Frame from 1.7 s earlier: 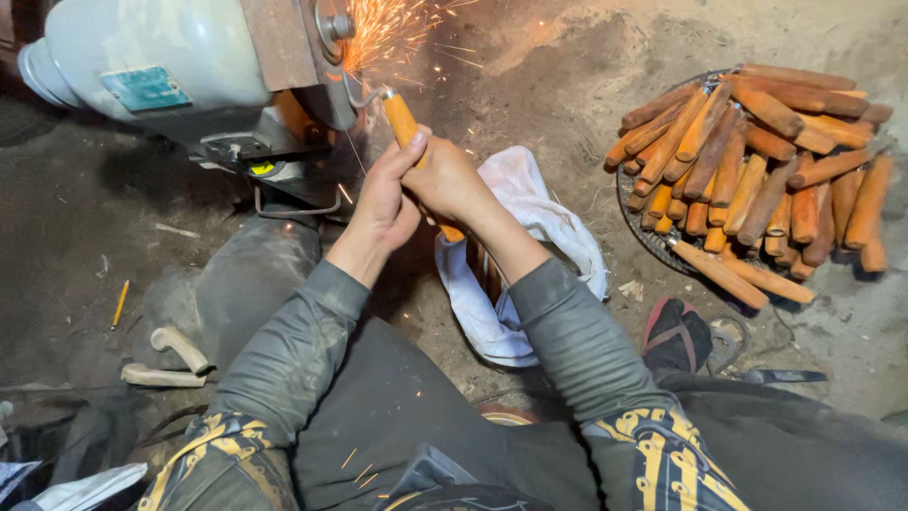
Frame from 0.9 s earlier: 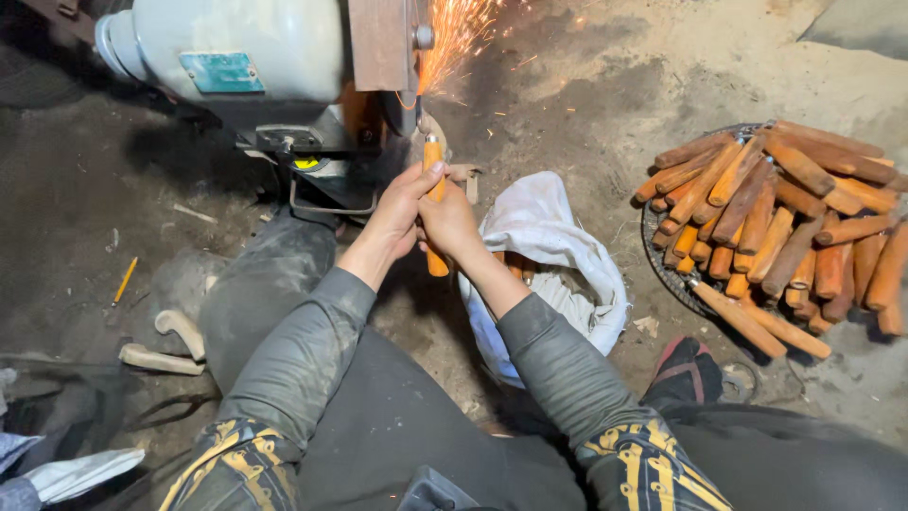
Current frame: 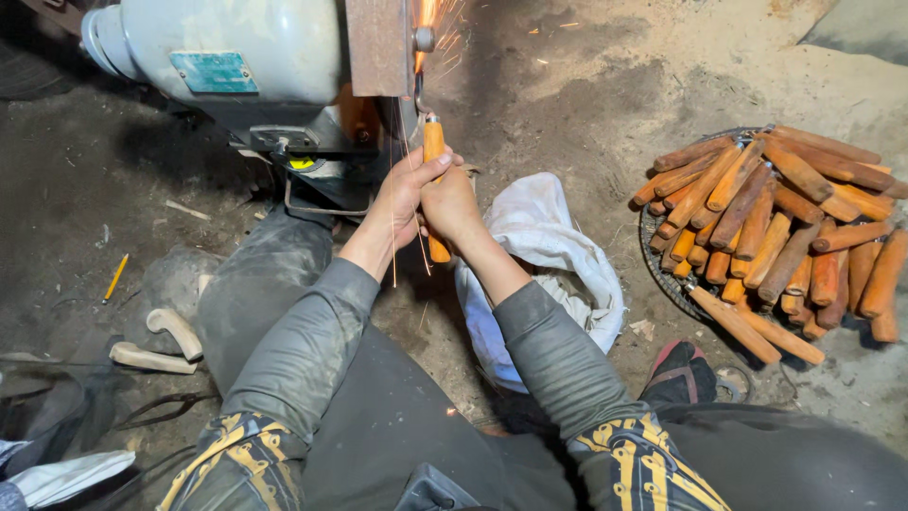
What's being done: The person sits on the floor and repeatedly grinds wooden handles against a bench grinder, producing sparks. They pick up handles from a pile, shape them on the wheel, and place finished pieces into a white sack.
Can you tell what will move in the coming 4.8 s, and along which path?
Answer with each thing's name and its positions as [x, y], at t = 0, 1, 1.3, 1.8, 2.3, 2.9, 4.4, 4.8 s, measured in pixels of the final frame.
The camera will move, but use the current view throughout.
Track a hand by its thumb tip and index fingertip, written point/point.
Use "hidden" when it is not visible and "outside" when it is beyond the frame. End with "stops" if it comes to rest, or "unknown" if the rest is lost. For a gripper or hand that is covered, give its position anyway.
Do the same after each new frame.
hooked metal tool with orange wooden handle: [436, 185] [426, 183] [418, 173] [415, 165] [408, 163] [404, 177] [407, 190] [387, 195]
left hand: [444, 160]/[450, 155] [449, 182]/[418, 176] [449, 170]/[448, 175] [439, 160]/[446, 165] [441, 158]/[446, 160] [435, 169]/[429, 173] [405, 145]/[419, 150] [390, 151]/[400, 153]
right hand: [419, 169]/[415, 168] [417, 200]/[413, 185] [405, 183]/[402, 171] [410, 170]/[410, 151] [406, 173]/[404, 160] [392, 190]/[386, 178] [387, 164]/[387, 171] [369, 173]/[370, 170]

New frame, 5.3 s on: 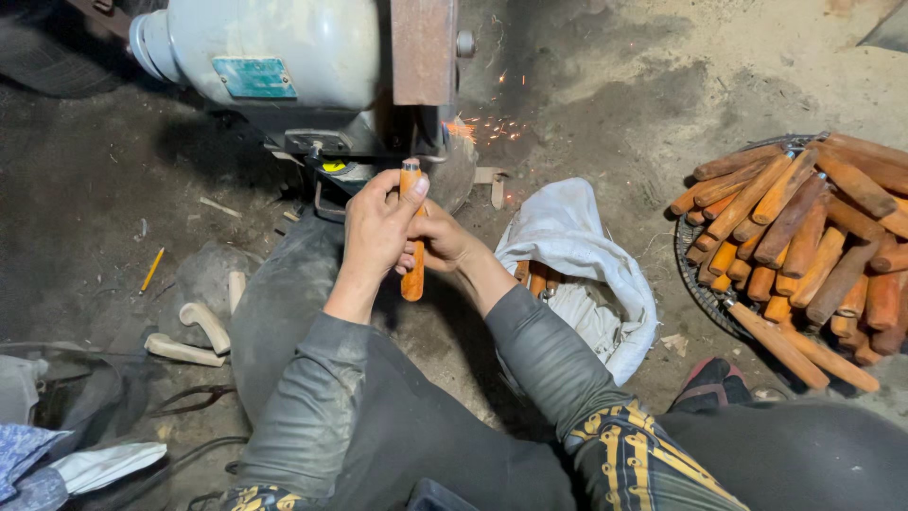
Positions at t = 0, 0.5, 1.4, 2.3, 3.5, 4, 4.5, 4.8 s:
hooked metal tool with orange wooden handle: [411, 227] [422, 214] [411, 226] [421, 220] [410, 219] [453, 205] [751, 309] [773, 346]
left hand: [426, 174]/[420, 178] [425, 167]/[431, 174] [412, 182]/[411, 192] [413, 168]/[420, 185] [413, 178]/[412, 185] [440, 185]/[449, 180] [559, 323]/[540, 321] [551, 321]/[533, 315]
right hand: [400, 231]/[389, 222] [400, 200]/[399, 212] [384, 221]/[384, 223] [394, 199]/[394, 207] [389, 200]/[381, 209] [436, 191]/[467, 182] [727, 307]/[736, 265] [769, 349]/[764, 311]

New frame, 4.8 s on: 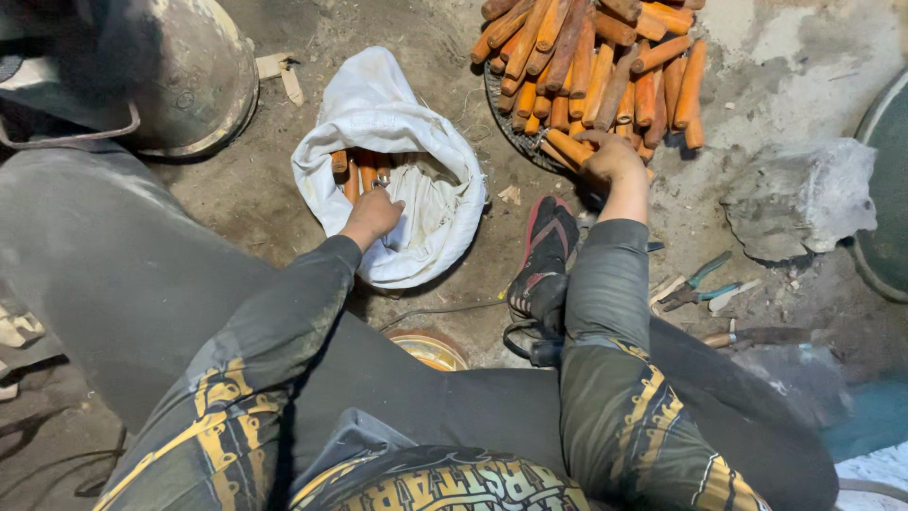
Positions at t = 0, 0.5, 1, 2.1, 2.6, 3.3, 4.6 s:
hooked metal tool with orange wooden handle: [579, 153] [572, 148] [570, 147] [739, 204] [671, 150] stops
hooked metal tool with brown wooden handle: hidden hidden hidden [455, 216] [425, 224] [394, 122] [284, 35]
left hand: [403, 204]/[385, 204] [391, 187]/[362, 185] [397, 166]/[401, 181] [421, 182]/[429, 204] [410, 182]/[428, 174] [344, 61]/[342, 27] outside
right hand: [586, 169]/[578, 136] [583, 155]/[572, 129] [572, 155]/[566, 130] [741, 182]/[736, 185] [706, 195]/[707, 199] [371, 132]/[374, 121] [240, 21]/[262, 45]

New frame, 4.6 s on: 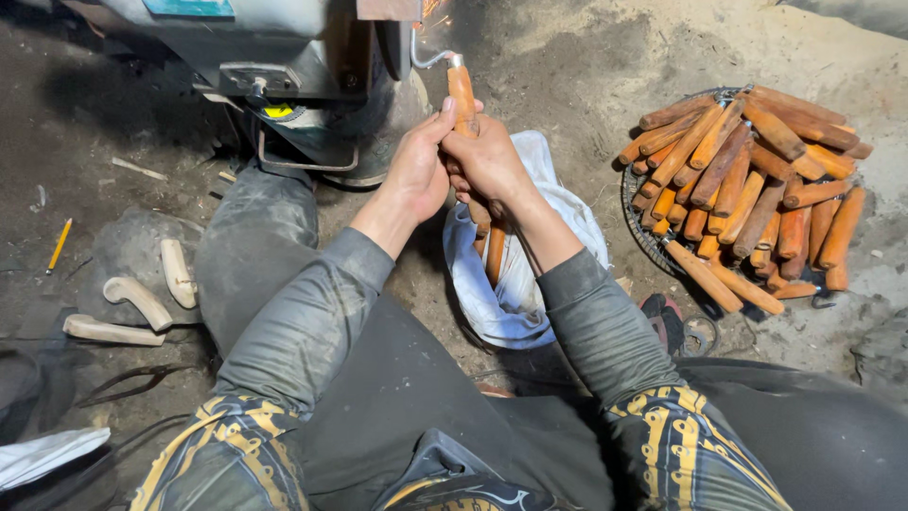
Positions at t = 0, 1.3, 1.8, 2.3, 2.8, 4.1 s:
hooked metal tool with brown wooden handle: [468, 139] [487, 160] [495, 141] [458, 140] [459, 136] [461, 127]
left hand: [446, 98]/[479, 104] [470, 121]/[495, 125] [475, 117]/[503, 117] [475, 111]/[483, 127] [468, 112]/[475, 121] [474, 103]/[479, 113]
right hand: [441, 126]/[450, 144] [472, 156]/[467, 162] [501, 146]/[488, 172] [436, 145]/[446, 156] [433, 143]/[441, 152] [434, 136]/[448, 154]

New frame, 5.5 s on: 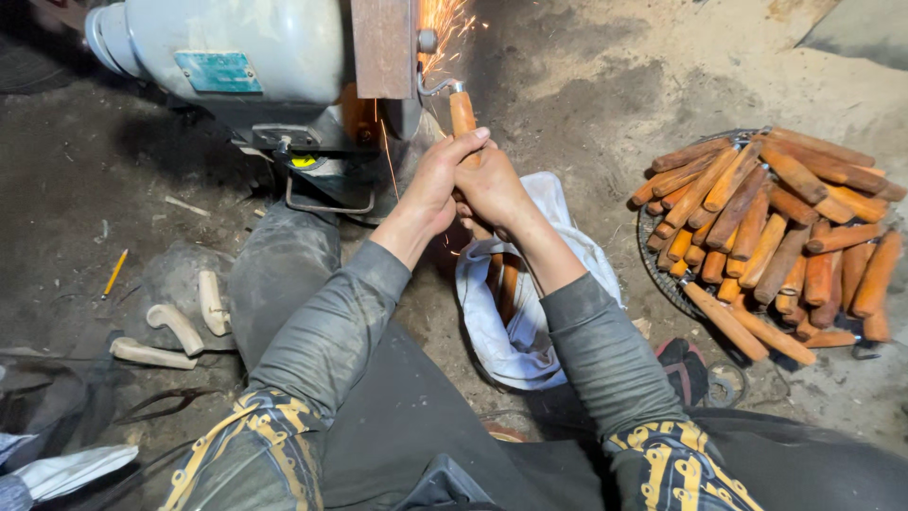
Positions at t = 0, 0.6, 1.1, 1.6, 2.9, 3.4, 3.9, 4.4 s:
hooked metal tool with brown wooden handle: [468, 159] [472, 166] [470, 159] [469, 168] [470, 166] [468, 154] [466, 167] [460, 193]
left hand: [477, 134]/[484, 146] [480, 141]/[489, 151] [479, 134]/[488, 146] [479, 141]/[488, 150] [477, 137]/[483, 149] [476, 126]/[483, 138] [474, 140]/[481, 149] [463, 163]/[468, 178]
right hand: [443, 162]/[449, 168] [444, 173]/[450, 166] [446, 165]/[454, 163] [444, 173]/[450, 165] [443, 169]/[453, 161] [441, 159]/[452, 152] [442, 171]/[448, 164] [450, 194]/[448, 198]

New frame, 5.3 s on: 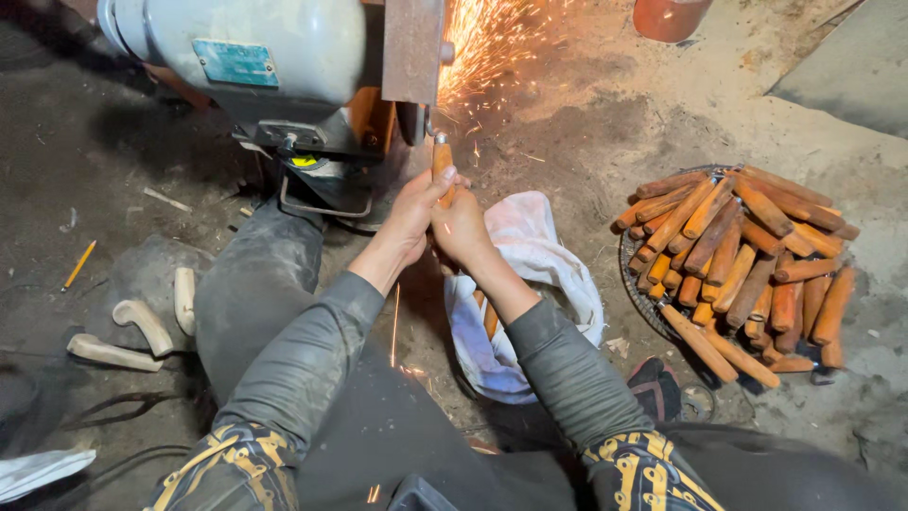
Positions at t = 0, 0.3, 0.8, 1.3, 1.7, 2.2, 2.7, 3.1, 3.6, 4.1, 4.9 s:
hooked metal tool with brown wooden handle: [444, 199] [445, 196] [443, 195] [452, 226] [465, 183] [467, 172] [466, 174] [453, 195] [417, 202] stops
left hand: [450, 170]/[461, 181] [456, 172]/[465, 179] [455, 170]/[465, 177] [444, 191]/[464, 203] [463, 154]/[486, 154] [459, 145]/[483, 145] [460, 152]/[479, 158] [471, 189]/[458, 188] [438, 200]/[425, 203] [433, 194]/[431, 196] [432, 195]/[432, 195]
right hand: [428, 198]/[427, 199] [433, 189]/[431, 191] [434, 190]/[433, 191] [440, 221]/[439, 227] [449, 173]/[463, 157] [450, 165]/[468, 151] [451, 174]/[467, 155] [443, 212]/[459, 198] [404, 217]/[402, 203] [402, 217]/[402, 210] [400, 218]/[402, 211]

